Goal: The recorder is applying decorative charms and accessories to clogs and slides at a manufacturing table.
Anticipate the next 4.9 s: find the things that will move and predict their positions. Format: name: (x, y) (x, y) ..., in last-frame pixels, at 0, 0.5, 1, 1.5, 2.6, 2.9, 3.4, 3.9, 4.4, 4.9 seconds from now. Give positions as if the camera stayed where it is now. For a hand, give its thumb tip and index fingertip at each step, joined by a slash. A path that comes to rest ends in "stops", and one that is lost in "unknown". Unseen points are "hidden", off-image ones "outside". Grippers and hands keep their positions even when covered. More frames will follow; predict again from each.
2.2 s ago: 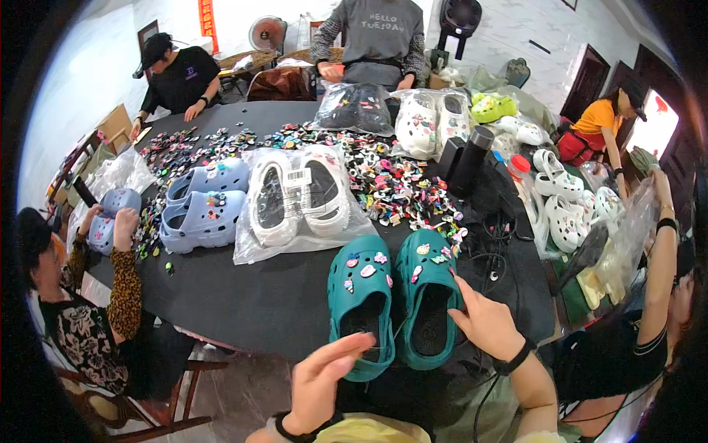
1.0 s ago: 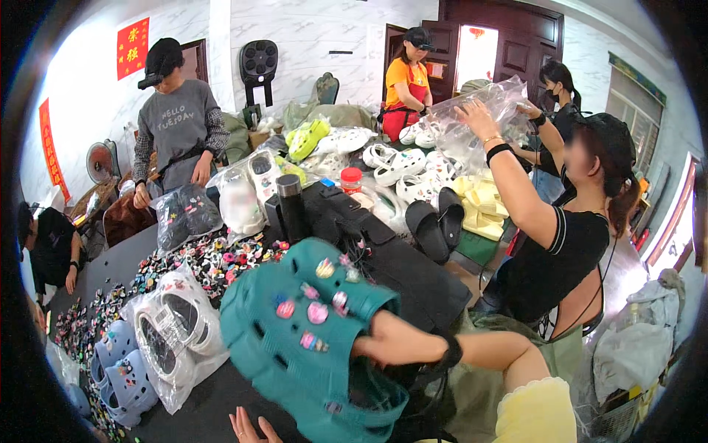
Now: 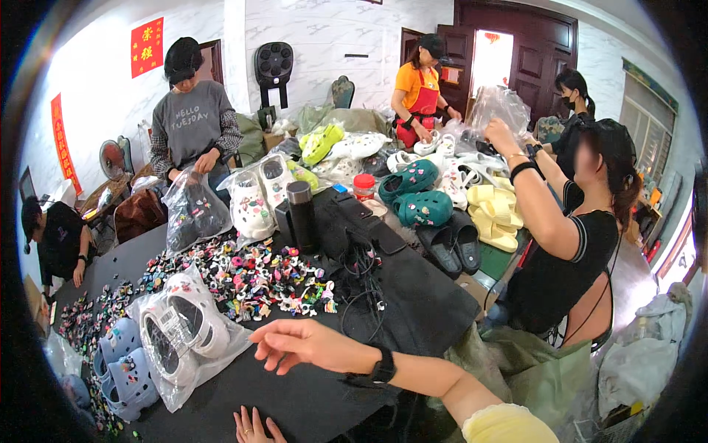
white clog with rainbow charm: (161, 346) (161, 346) (161, 346) (161, 346) (244, 411) stops
white clog with orange flower charm: (199, 315) (199, 315) (199, 315) (199, 315) (246, 354) (233, 359) (230, 361) (239, 362) stops
clear plastic bag with barcode: (184, 337) (184, 337) (184, 337) (183, 342) (254, 389) (238, 396) (234, 398) (249, 399) stops
left hand: (268, 421)/(254, 412) (271, 422)/(256, 412) (235, 424)/(219, 416) (178, 410)/(182, 411) outside outside outside outside outside outside
right hand: (269, 337)/(253, 340) (264, 340)/(257, 343) (265, 344)/(258, 346) (260, 330)/(256, 346) (302, 304)/(298, 314) (305, 319)/(307, 320) outside (317, 325)/(330, 331) (331, 365)/(337, 377) (320, 391)/(308, 393)

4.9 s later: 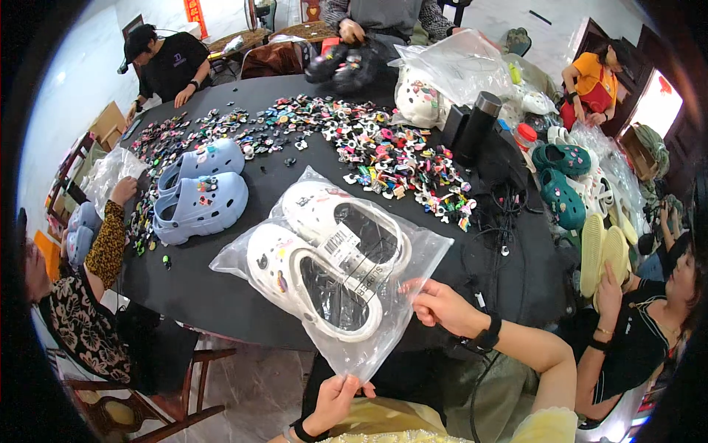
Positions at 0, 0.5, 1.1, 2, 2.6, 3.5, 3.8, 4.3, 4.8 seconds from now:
white clog with rainbow charm: (311, 284) (311, 284) (323, 327) (370, 343) (504, 329) (348, 269) (326, 276) (326, 276) (329, 281)
white clog with orange flower charm: (346, 228) (346, 228) (338, 254) (395, 343) (539, 254) (398, 232) stops
clear plastic bag with barcode: (336, 271) (326, 274) (337, 293) (359, 329) (347, 322) (354, 394) (362, 384) (499, 286) (603, 114)
left hand: (356, 376)/(369, 389) (326, 363)/(337, 382) (238, 283)/(246, 280) (251, 279)/(257, 278) (232, 278)/(241, 279) (241, 328)/(253, 302) (237, 363)/(254, 345) (337, 333)/(332, 304) (369, 298)/(351, 272)
right hand: (412, 299)/(397, 294) (376, 292)/(366, 271) (372, 305)/(367, 289) (429, 377)/(417, 369) (563, 325)/(570, 305) (386, 268)/(398, 253) (401, 332)/(390, 277) (491, 274)/(480, 258) (576, 205)/(572, 202)

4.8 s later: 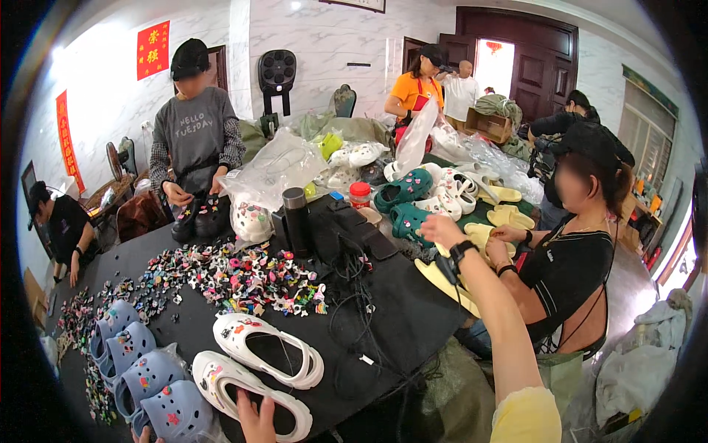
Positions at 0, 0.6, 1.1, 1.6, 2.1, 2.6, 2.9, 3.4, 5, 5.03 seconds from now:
white clog with rainbow charm: (248, 396) (251, 388) (206, 343) outside outside (204, 440) (234, 398) (242, 391) (246, 399) (246, 399)
white clog with orange flower charm: (268, 350) (268, 347) (233, 376) (156, 438) outside (264, 438) (299, 406) (305, 389) (312, 367) (316, 369)
black and white star charm: hidden hidden hidden (257, 389) (255, 355) (255, 325) (297, 268) (301, 295) (336, 377) (337, 376)
left hand: (271, 398)/(253, 384) (271, 354)/(271, 367) (184, 380)/(189, 363) (157, 409)/(156, 389) (177, 442)/(165, 425) outside (265, 430)/(252, 414) (278, 415)/(255, 396) (347, 381)/(344, 368) (349, 382)/(345, 368)
right hand: (432, 222)/(428, 222) (309, 353)/(298, 340) (321, 322)/(312, 320) (271, 393)/(259, 387) (213, 357)/(205, 349) (254, 329)/(258, 329) (298, 265)/(295, 267) (312, 291)/(304, 296) (359, 374)/(354, 368) (359, 375)/(354, 369)

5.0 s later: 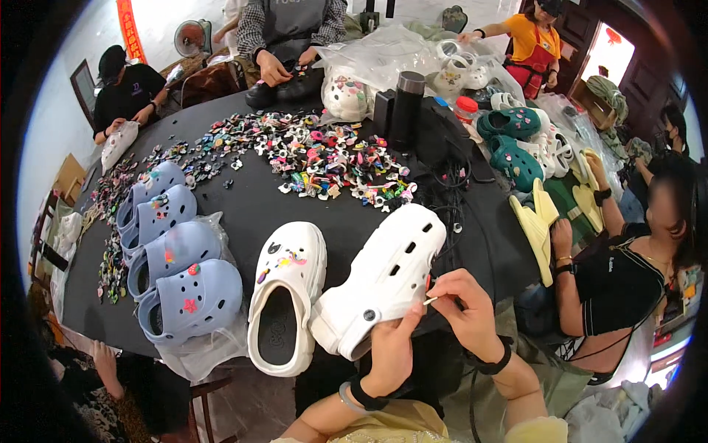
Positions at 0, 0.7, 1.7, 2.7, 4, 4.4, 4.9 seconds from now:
white clog with orange flower charm: (379, 280) (377, 294) (383, 300) (369, 288) (357, 298) (363, 297) (360, 305)
black and white star charm: (430, 300) (415, 310) (417, 306) (395, 281) hidden hidden hidden
left hand: (418, 306)/(415, 288) (413, 325)/(409, 309) (422, 323)/(419, 311) (395, 305)/(395, 289) (308, 322)/(332, 302) (347, 327)/(350, 298) (312, 363)/(295, 336)
right hand: (433, 301)/(432, 294) (416, 311)/(416, 302) (423, 306)/(425, 301) (420, 273)/(424, 236) (405, 326)/(402, 291) (418, 317)/(411, 292) (434, 309)/(434, 298)

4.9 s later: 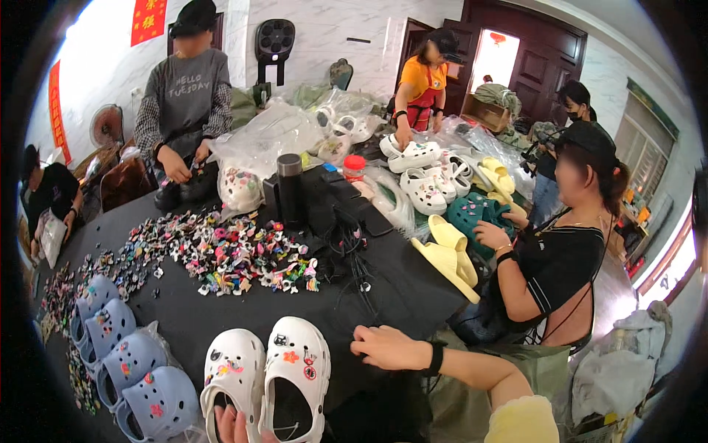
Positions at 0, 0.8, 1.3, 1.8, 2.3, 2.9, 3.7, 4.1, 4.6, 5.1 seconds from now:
small black charm: hidden hidden hidden hidden hidden hidden (273, 229) (262, 283) (273, 274) (269, 270)
left hand: (264, 432)/(241, 413) (270, 417)/(228, 393) (271, 416)/(230, 394) (269, 415)/(229, 396) (268, 416)/(229, 396) (270, 412)/(231, 395) (270, 408)/(231, 393) (275, 412)/(239, 398) (263, 414)/(230, 399) (260, 409)/(230, 393)
right hand: (367, 360)/(363, 351) (309, 233)/(304, 230) (306, 242)/(302, 236) (313, 238)/(306, 231) (317, 239)/(308, 233) (298, 239)/(291, 232) (274, 225)/(271, 217) (263, 275)/(253, 282) (280, 266)/(273, 280) (275, 272)/(266, 267)

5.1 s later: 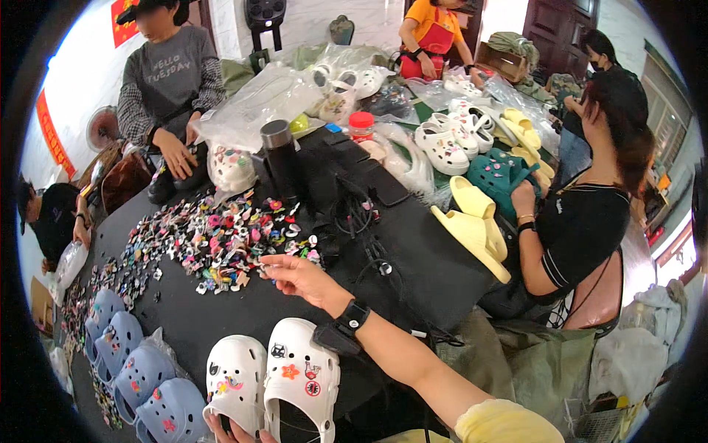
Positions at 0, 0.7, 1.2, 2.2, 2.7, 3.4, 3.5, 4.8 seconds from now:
small black charm: (263, 266) (271, 264) (276, 265) (296, 252) (296, 251) (288, 259) (287, 259) (285, 264)
left hand: (263, 431)/(231, 416) (258, 434)/(233, 423) (263, 435)/(240, 423) (279, 426)/(247, 413) (277, 426)/(244, 413) (278, 428)/(246, 412) (277, 429)/(245, 413) (272, 433)/(241, 420)
right hand: (270, 269)/(261, 262) (272, 262)/(269, 266) (279, 264)/(277, 265) (297, 245)/(294, 245) (297, 243)/(292, 244) (297, 249)/(293, 250) (295, 249)/(290, 251) (291, 259)/(286, 254)

